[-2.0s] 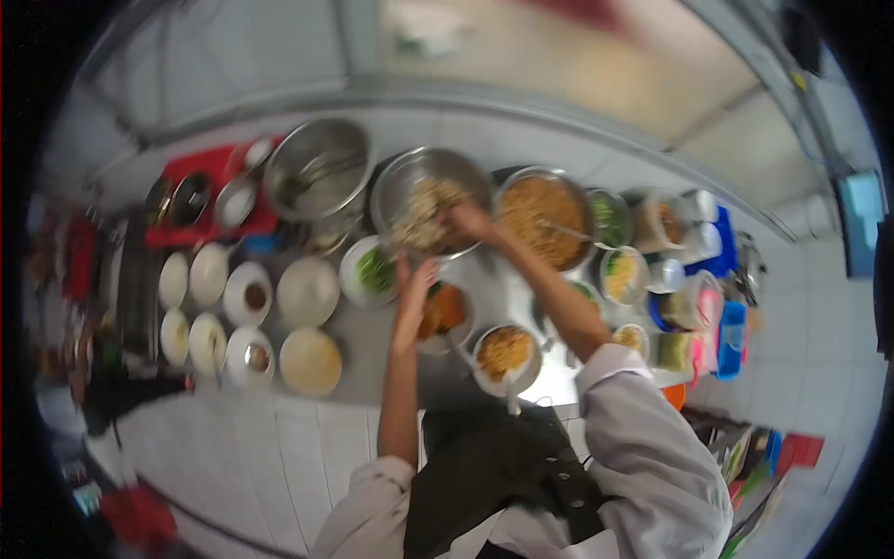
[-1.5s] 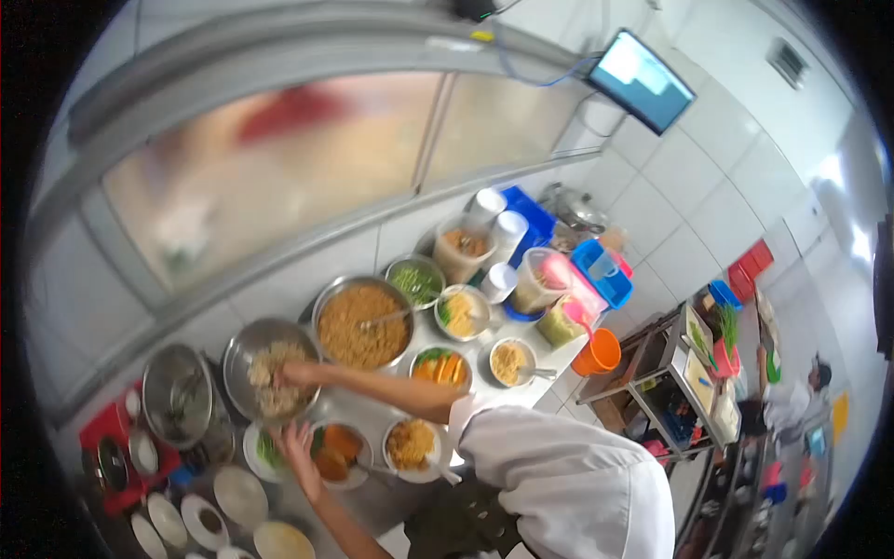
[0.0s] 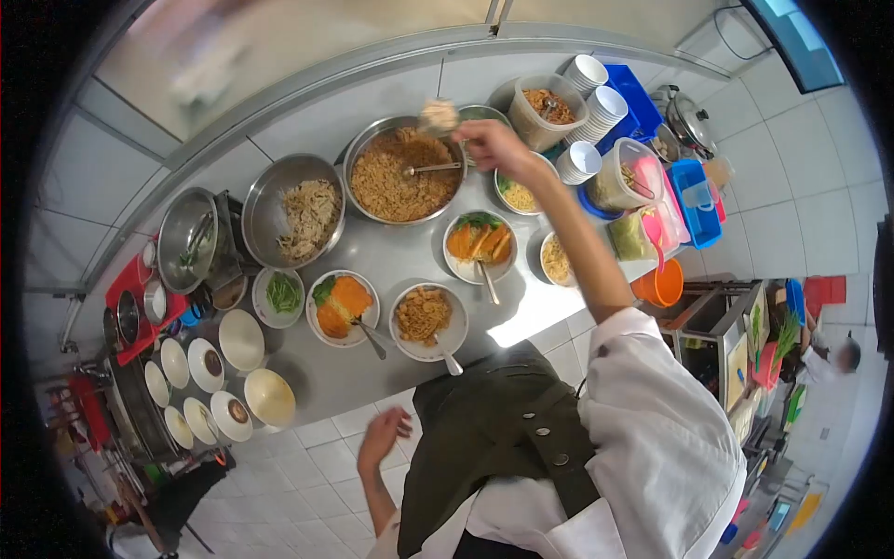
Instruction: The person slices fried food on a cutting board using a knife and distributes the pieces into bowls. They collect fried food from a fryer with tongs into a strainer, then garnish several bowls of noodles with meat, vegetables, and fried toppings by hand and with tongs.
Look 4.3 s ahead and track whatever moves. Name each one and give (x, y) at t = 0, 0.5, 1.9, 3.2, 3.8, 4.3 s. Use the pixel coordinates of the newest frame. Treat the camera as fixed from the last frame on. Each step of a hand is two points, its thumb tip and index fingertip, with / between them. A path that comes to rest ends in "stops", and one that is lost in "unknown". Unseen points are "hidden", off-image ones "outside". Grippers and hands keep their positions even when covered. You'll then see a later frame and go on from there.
metal serving spoon: (440, 123) (522, 178) (524, 178) (308, 230) stops
scoop of shredded chicken: (439, 113) (523, 170) (519, 181) stops
pinch of sliced green vegetables: hidden hidden hidden (277, 301) (283, 298) (461, 229)
left hand: (400, 406)/(409, 417) (574, 257)/(572, 257) (503, 364)/(495, 359) (282, 330)/(259, 330) (272, 308)/(275, 308) (260, 314)/(260, 311)
right hand: (460, 127)/(458, 141) (542, 185)/(543, 180) (543, 179)/(541, 188) (275, 306)/(268, 302) (275, 301)/(272, 296) (446, 233)/(444, 227)

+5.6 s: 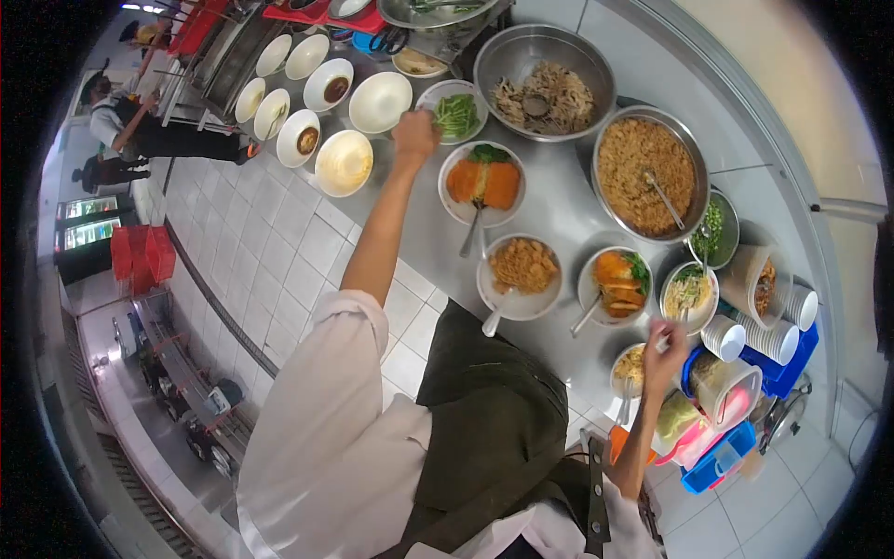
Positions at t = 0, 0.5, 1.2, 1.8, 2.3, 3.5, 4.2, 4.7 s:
left hand: (437, 121)/(430, 115) (427, 109)/(429, 105) (435, 114)/(440, 112) (446, 102)/(445, 96) (674, 317)/(672, 311) (474, 414)/(473, 403) (483, 282)/(488, 262) (411, 302)/(416, 299)
right hand: (653, 324)/(654, 325) (488, 318)/(505, 306) (462, 121)/(460, 121) (695, 303)/(697, 298) (712, 294)/(713, 289) (658, 399)/(655, 390) (609, 381)/(599, 373) (491, 376)/(501, 361)

